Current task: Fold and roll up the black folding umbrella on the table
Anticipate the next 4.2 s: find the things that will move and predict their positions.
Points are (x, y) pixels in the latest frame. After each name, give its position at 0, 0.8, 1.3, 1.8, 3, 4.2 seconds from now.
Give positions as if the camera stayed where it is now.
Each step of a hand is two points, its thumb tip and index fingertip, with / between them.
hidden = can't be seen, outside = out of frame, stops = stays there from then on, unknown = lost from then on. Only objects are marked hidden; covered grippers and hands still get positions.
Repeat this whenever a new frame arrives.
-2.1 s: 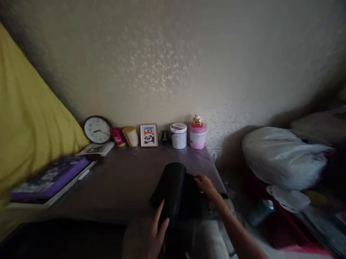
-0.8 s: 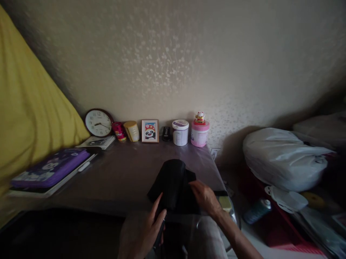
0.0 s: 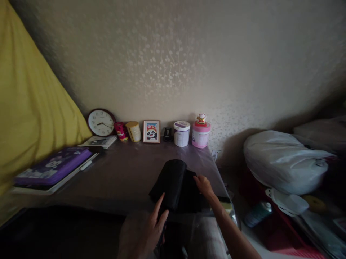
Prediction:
left hand: (165, 208)/(165, 193) (166, 210)/(164, 194) (165, 210)/(164, 193) (166, 211)/(160, 190) (165, 215)/(165, 196) (164, 214)/(162, 194)
right hand: (195, 176)/(194, 182) (184, 166)/(184, 168) (179, 170)/(177, 166) (167, 191)/(168, 178) (182, 163)/(182, 165) (189, 169)/(181, 166)

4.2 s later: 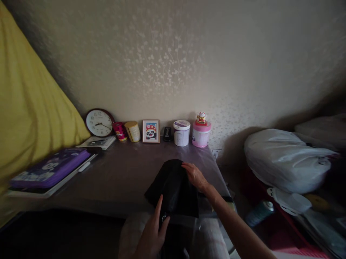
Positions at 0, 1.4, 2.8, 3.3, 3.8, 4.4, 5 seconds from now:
right hand: (190, 170)/(182, 166) (200, 171)/(195, 170) (180, 212)/(177, 214) (199, 180)/(196, 179) (195, 174)/(195, 180) (186, 165)/(185, 166) (177, 166)/(177, 164)

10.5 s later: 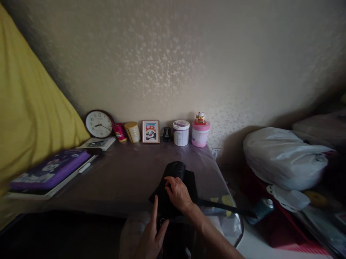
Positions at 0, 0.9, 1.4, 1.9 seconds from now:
right hand: (169, 186)/(164, 180) (178, 175)/(172, 174) (183, 173)/(175, 171) (191, 175)/(187, 173)

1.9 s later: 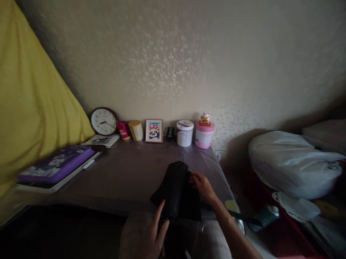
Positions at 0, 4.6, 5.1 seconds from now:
black folding umbrella: (175, 193) (186, 200) (188, 201)
left hand: (162, 220)/(165, 200) (195, 240)/(185, 224) unknown
right hand: (194, 177)/(190, 174) (186, 182)/(191, 173) (193, 184)/(190, 178)

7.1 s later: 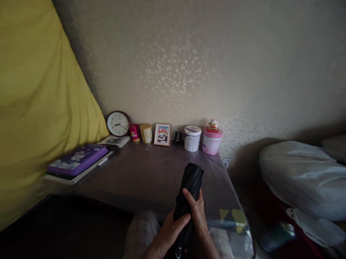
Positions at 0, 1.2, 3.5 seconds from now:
black folding umbrella: (187, 203) (188, 207) (181, 209)
left hand: (190, 212)/(192, 209) (191, 218)/(192, 221) (187, 220)/(185, 217)
right hand: (185, 189)/(190, 185) (201, 184)/(192, 186) (188, 210)/(182, 214)

